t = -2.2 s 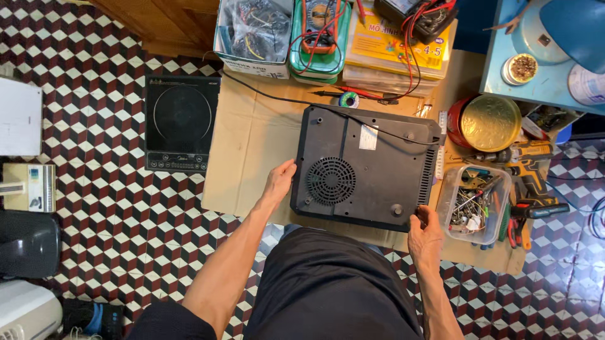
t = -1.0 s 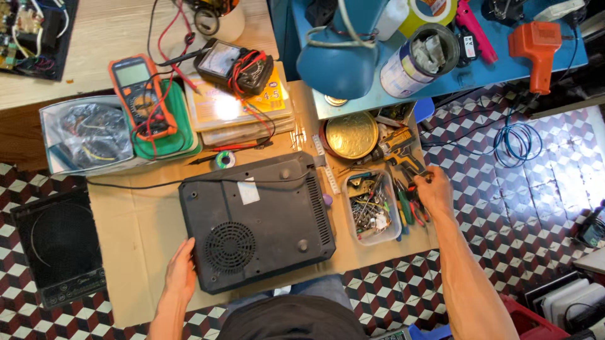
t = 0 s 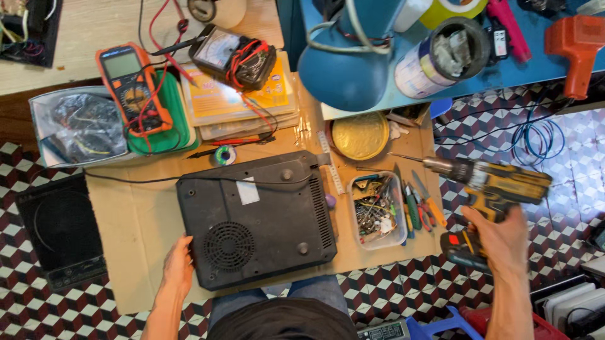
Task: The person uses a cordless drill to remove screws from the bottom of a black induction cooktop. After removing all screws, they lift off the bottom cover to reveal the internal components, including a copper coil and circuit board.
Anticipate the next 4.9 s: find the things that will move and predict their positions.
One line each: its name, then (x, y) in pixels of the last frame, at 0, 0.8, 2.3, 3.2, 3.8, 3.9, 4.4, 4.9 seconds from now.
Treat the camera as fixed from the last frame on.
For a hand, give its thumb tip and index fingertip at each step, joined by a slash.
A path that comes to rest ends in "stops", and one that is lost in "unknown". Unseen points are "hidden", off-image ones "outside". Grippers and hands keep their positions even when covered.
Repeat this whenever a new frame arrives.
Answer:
yellow and black cordless drill: (496, 187) (219, 269) (168, 254) (169, 256) (173, 264) (174, 268) (240, 284) (374, 236)
left hand: (188, 239)/(190, 233) (213, 241)/(214, 216) (211, 237)/(216, 216) (204, 235)/(195, 224) (197, 235)/(194, 228) (195, 234)/(196, 230) (186, 214)/(185, 211) (302, 159)/(303, 153)
right hand: (466, 211)/(482, 206) (210, 285)/(222, 277) (161, 276)/(181, 249) (161, 277)/(180, 256) (161, 287)/(186, 268) (161, 290)/(187, 276) (228, 297)/(240, 286) (351, 242)/(361, 231)

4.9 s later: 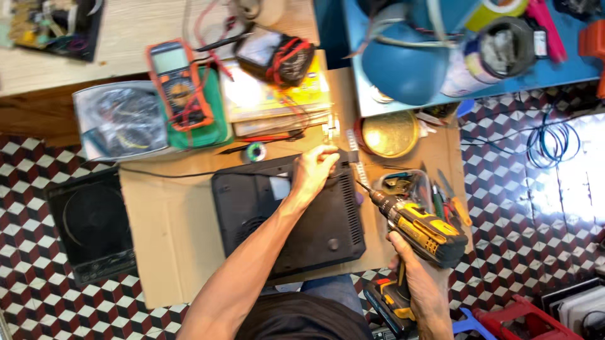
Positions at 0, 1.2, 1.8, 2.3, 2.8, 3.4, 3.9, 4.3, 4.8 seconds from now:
yellow and black cordless drill: (421, 231) (466, 230) (458, 230) (442, 204) (424, 178) (465, 227) (478, 265) (484, 245) (411, 184)
left hand: (336, 156)/(336, 150) (366, 133)/(353, 124) (361, 122)/(355, 119) (277, 186)/(270, 173) (288, 204)/(276, 184) (360, 183)/(364, 184) (380, 195)/(381, 201) (391, 207)/(387, 205) (338, 201)/(325, 174)
right hand: (394, 237)/(403, 227) (441, 230)/(444, 224) (432, 233)/(433, 227) (416, 210)/(423, 202) (403, 184)/(404, 184) (438, 231)/(439, 218) (451, 269)/(451, 255) (456, 249)/(456, 236) (396, 205)/(397, 194)

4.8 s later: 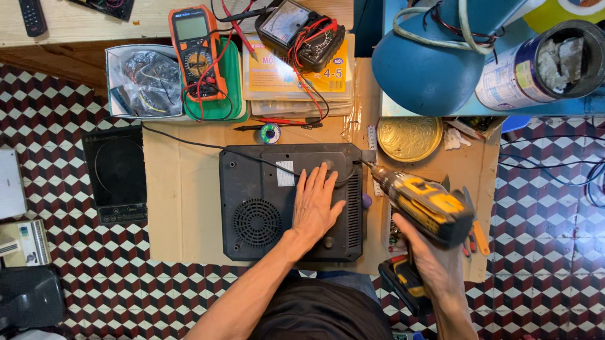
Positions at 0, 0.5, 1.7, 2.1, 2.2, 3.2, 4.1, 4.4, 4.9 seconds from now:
yellow and black cordless drill: (423, 203) (409, 181) (392, 162) (391, 161) (392, 161) (426, 211) (400, 328) (402, 332) outside
left hand: (342, 202)/(333, 172) (342, 212)/(335, 176) (343, 211)/(335, 174) (343, 210)/(335, 175) (342, 210)/(334, 174) (295, 204)/(292, 186) (236, 238)/(235, 231) (233, 243)/(237, 232) (229, 244)/(228, 233)
right hand: (399, 223)/(405, 211) (381, 195)/(391, 194) (371, 182)/(387, 161) (372, 182)/(384, 159) (371, 182)/(383, 159) (398, 226)/(408, 220) (369, 336)/(380, 322) (372, 335)/(383, 323) outside/(376, 331)

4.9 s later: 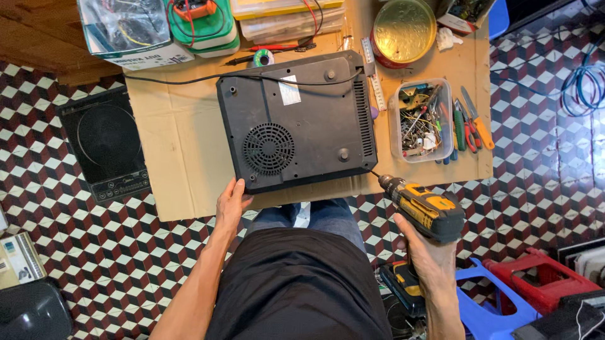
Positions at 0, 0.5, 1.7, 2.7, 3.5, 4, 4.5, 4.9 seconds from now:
yellow and black cordless drill: (425, 209) (416, 191) (336, 191) (314, 176) (314, 177) (315, 180) (350, 195) (364, 178)
left hand: (240, 180)/(235, 177) (241, 181)/(241, 173) (261, 174)/(255, 176) (248, 157)/(247, 163) (248, 157)/(247, 164) (247, 165)/(249, 170) (268, 175)/(270, 165) (265, 140)/(260, 128)
right hand: (397, 218)/(407, 206) (388, 201)/(397, 191) (320, 214)/(325, 203) (300, 198)/(307, 180) (299, 200)/(305, 186) (296, 200)/(306, 180) (321, 219)/(331, 204) (331, 197)/(343, 189)

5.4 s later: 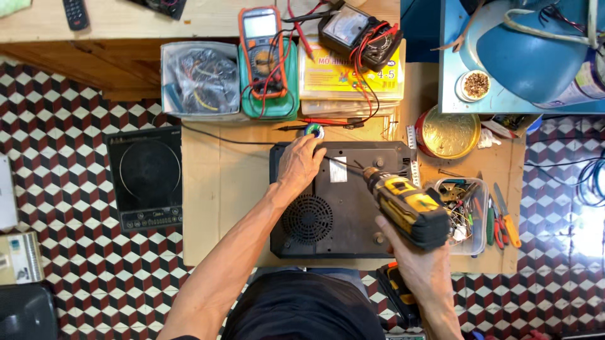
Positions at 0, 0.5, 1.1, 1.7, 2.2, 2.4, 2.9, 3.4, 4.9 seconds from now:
yellow and black cordless drill: (409, 208) (393, 187) (367, 149) (370, 147) (360, 150) (360, 151) (363, 152) (364, 150) (310, 160)
black power cord: (269, 144) (269, 144) (269, 144) (266, 142) (267, 193) (264, 190) (280, 175) stops
left hand: (324, 151)/(319, 141) (318, 175)/(312, 142) (320, 173)/(317, 137) (320, 168)/(309, 142) (297, 191)/(291, 191) (273, 169)/(265, 165) (288, 153)/(286, 149) (290, 153)/(286, 143) (279, 156)/(286, 150)
right hand: (380, 223)/(389, 214) (370, 208)/(377, 204) (358, 175)/(371, 156) (357, 171)/(371, 155) (348, 173)/(364, 151) (346, 175)/(362, 154) (347, 175)/(365, 156) (350, 175)/(367, 159) (296, 186)/(305, 171)

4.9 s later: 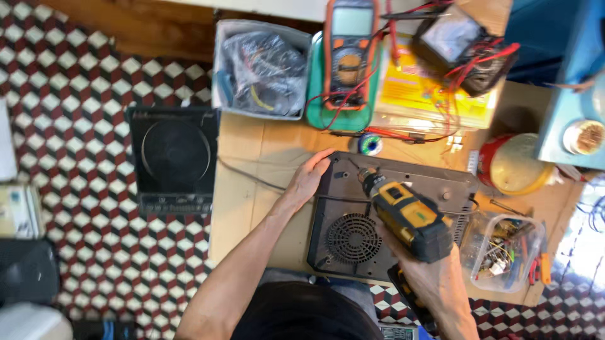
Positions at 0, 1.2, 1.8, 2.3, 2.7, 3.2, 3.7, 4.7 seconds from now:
yellow and black cordless drill: (408, 215) outside (558, 214) (544, 206) (535, 200) (525, 205) (564, 226) (564, 226)
left hand: (325, 164)/(332, 155) (343, 249)/(318, 227) (347, 257)/(315, 230) (355, 262)/(320, 232) (360, 265)/(327, 233) (370, 272)/(334, 241) (315, 256)/(300, 244) (330, 257)/(326, 252)
right hand: (377, 233)/(383, 213) (600, 247)/(582, 235) (549, 209)/(533, 206) (527, 207)/(518, 207) (513, 222)/(518, 211) (507, 227)/(526, 217) (454, 248)/(450, 236) (427, 259)/(440, 250)

